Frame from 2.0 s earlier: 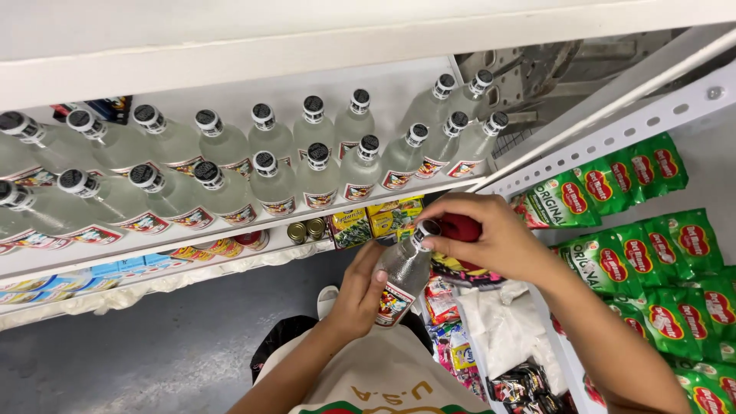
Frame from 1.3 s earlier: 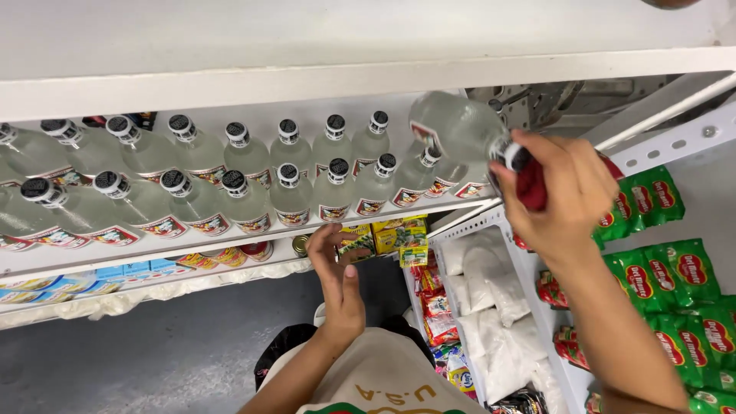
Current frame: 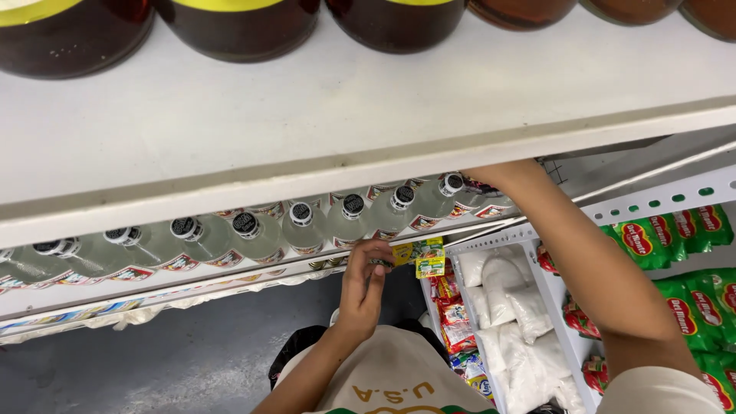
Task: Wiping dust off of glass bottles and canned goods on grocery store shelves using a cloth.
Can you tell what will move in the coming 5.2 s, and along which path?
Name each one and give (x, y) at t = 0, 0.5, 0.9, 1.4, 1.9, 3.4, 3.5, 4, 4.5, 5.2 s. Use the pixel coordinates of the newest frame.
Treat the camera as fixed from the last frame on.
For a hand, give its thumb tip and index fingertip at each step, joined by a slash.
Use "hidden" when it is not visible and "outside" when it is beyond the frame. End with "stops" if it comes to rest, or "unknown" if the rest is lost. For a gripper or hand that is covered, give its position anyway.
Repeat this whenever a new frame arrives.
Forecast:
red patterned cloth: (477, 186) (474, 222) (465, 311) (412, 349) (465, 331) (467, 313) (472, 362) (394, 290) (425, 355) (451, 334)
clear glass bottle with black cap: (391, 215) (382, 221) (408, 281) (382, 329) (407, 359) (433, 320) (427, 300) (460, 333) (383, 315) (424, 351)
left hand: (380, 264)/(383, 244) (379, 270)/(390, 262) (404, 308)/(386, 255) (366, 310)/(397, 302) (390, 320)/(422, 334) (452, 338)/(437, 296) (448, 330)/(432, 289) (482, 376)/(455, 312) (431, 353)/(377, 316) (420, 380)/(420, 336)
right hand: (442, 146)/(440, 123) (389, 223)/(398, 192) (434, 291)/(438, 262) outside/(424, 334) (462, 308)/(442, 286) (474, 328)/(479, 278) (458, 374)/(475, 317) (466, 313)/(430, 281) (428, 314)/(398, 293) (453, 353)/(456, 290)

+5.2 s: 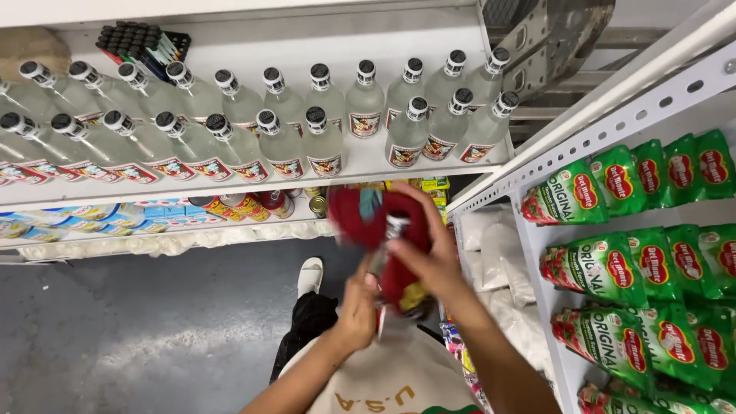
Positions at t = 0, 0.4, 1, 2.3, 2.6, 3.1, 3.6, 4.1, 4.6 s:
red patterned cloth: (389, 236) (401, 254) (414, 252) (394, 282) (427, 252) (474, 250) (446, 239) (406, 157) (400, 148)
clear glass bottle with black cap: (385, 276) (395, 308) (395, 284) (368, 251) (409, 324) (385, 320) (380, 244) (369, 139) (367, 141)
left hand: (362, 284)/(377, 256) (386, 292)/(400, 290) (376, 271)/(416, 278) (342, 260)/(375, 251) (385, 290)/(403, 294) (374, 290)/(410, 321) (364, 216)/(398, 230) (344, 184)/(360, 172) (346, 185)/(360, 172)
right hand: (387, 252)/(399, 196) (413, 222)/(403, 218) (401, 271)/(419, 217) (376, 311)/(413, 255) (440, 255)/(445, 219) (484, 209)/(471, 207) (406, 206)/(404, 189) (357, 125)/(366, 104) (356, 121)/(363, 104)

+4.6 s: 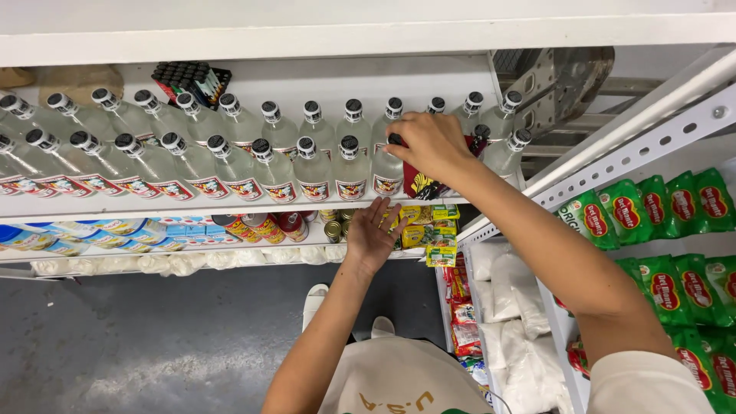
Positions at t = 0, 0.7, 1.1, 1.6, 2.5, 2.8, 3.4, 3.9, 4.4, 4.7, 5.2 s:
red patterned cloth: (425, 176) (442, 132) (423, 124) (442, 137) (435, 268) (380, 288) (438, 293) (420, 309) (490, 319) (448, 280) (462, 271)
clear glass bottle with black cap: (388, 122) (388, 122) (383, 117) (411, 75) (389, 295) (387, 255) (422, 342) (415, 268) (454, 367) (426, 332) (425, 309)
left hand: (368, 209)/(381, 197) (365, 209)/(381, 197) (366, 223)/(381, 209) (371, 222)/(393, 209) (358, 277)/(403, 274) (371, 279)/(392, 270) (406, 303)/(434, 305) (383, 275)/(413, 261) (425, 310)/(454, 312) (420, 307)/(416, 284) (421, 300)/(423, 292)
right hand: (386, 149)/(393, 134) (398, 109)/(404, 89) (388, 116)/(401, 93) (443, 104)/(461, 77) (445, 272)/(453, 254) (374, 339)/(357, 317) (435, 270)/(436, 274) (409, 336)/(408, 296) (509, 306)/(475, 291) (453, 271)/(450, 246) (472, 254)/(465, 235)

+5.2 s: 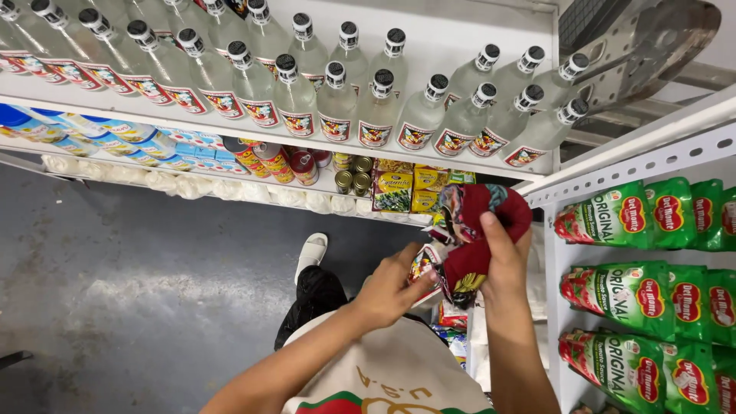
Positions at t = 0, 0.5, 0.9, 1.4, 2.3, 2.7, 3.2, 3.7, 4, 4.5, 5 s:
red patterned cloth: (477, 236) (469, 215) (493, 242) (511, 252) (408, 200) (383, 232) (374, 251) (357, 274) (443, 333) (494, 248) (492, 77)
clear glass bottle with black cap: (428, 270) (419, 273) (436, 293) (432, 323) (423, 251) (453, 290) (436, 315) (423, 332) (397, 288) (443, 193) (451, 35)
left hand: (426, 260)/(428, 255) (409, 248)/(416, 271) (413, 242)/(452, 278) (428, 263)/(448, 280) (402, 251)/(414, 214) (460, 315)/(451, 244) (428, 339)/(437, 264) (424, 361)/(429, 285) (406, 318)/(401, 259) (445, 218)/(437, 158) (434, 109)/(440, 79)
right hand: (494, 219)/(488, 200) (474, 207)/(468, 185) (515, 229)/(484, 212) (525, 241)/(495, 210) (418, 269)/(430, 214) (419, 249)/(399, 219) (444, 283)/(417, 259) (427, 289)/(405, 271) (443, 298)/(436, 282) (488, 206)/(501, 181) (475, 6)/outside

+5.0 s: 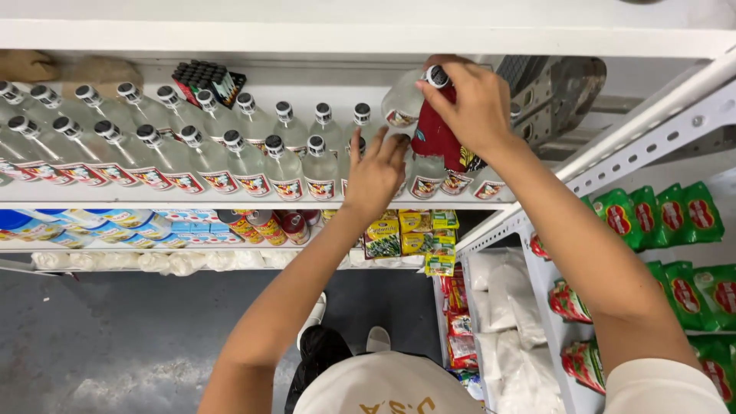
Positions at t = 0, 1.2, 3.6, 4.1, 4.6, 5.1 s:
red patterned cloth: (443, 136) (431, 137) hidden hidden hidden (332, 281)
clear glass bottle with black cap: (408, 98) (400, 131) (369, 141) hidden hidden hidden
small red pull-tab can: (292, 223) (292, 223) (292, 223) (292, 223) (292, 223) (303, 210)
left hand: (401, 163)/(403, 138) (399, 174)/(399, 139) outside unknown
right hand: (420, 85)/(432, 66) (393, 121)/(395, 107) outside unknown

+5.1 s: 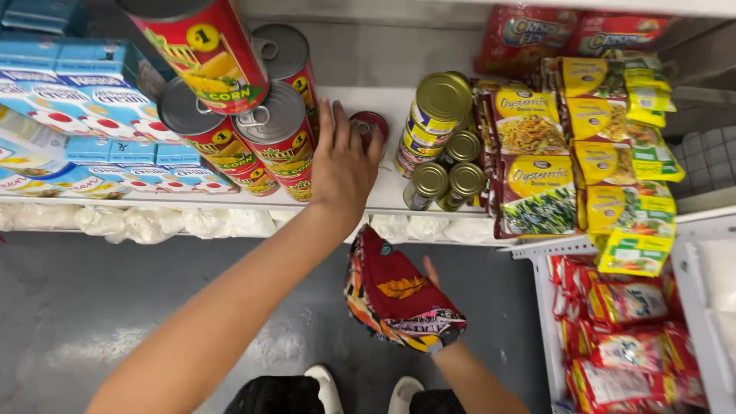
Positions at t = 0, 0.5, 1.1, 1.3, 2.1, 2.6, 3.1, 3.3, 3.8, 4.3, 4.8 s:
red patterned cloth: (397, 293) (404, 303) (426, 354) (427, 351) (432, 344) (412, 335) (437, 329) (420, 346) (416, 349) (401, 347) (420, 355)
small red pull-tab can: (367, 131) (390, 360) (396, 412) (399, 374) (405, 375) (396, 362) (397, 386) (404, 396) (401, 364) (396, 366) (395, 368)
left hand: (363, 167)/(377, 128) (394, 273)/(400, 232) (408, 361)/(411, 327) (410, 345)/(396, 307) (385, 314)/(413, 324) (377, 314)/(396, 318) (383, 329)/(390, 315) (401, 345)/(401, 327) (382, 319)/(398, 319) (380, 325)/(391, 325) (378, 319)/(394, 317)
right hand: (424, 258)/(374, 256) (421, 279)/(376, 271) (426, 297)/(401, 291) (432, 301)/(406, 294) (413, 335)/(409, 316) (405, 330)/(399, 315) (447, 312)/(420, 297) (427, 322)/(407, 309) (414, 347)/(399, 329) (395, 342)/(394, 323) (418, 316)/(399, 316)

